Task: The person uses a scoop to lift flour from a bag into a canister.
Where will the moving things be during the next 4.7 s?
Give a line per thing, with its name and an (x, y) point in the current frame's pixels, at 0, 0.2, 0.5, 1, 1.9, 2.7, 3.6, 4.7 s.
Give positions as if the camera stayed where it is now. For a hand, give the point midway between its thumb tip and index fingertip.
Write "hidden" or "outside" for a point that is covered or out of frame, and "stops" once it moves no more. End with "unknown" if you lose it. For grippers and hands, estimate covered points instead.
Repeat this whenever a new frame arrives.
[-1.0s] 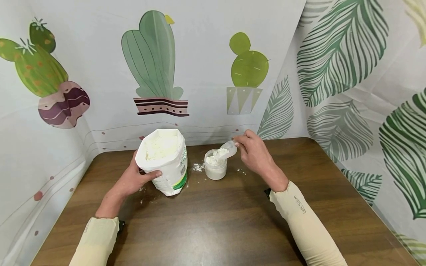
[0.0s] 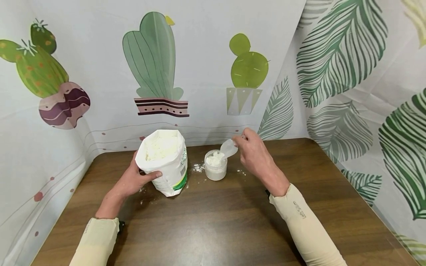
translucent plastic scoop: (229, 148) (229, 148) (229, 147) (229, 147) (242, 148) (242, 157) (242, 161) (243, 165)
right hand: (235, 141) (236, 140) (236, 141) (240, 142) (254, 149) (252, 157) (254, 163) (254, 174)

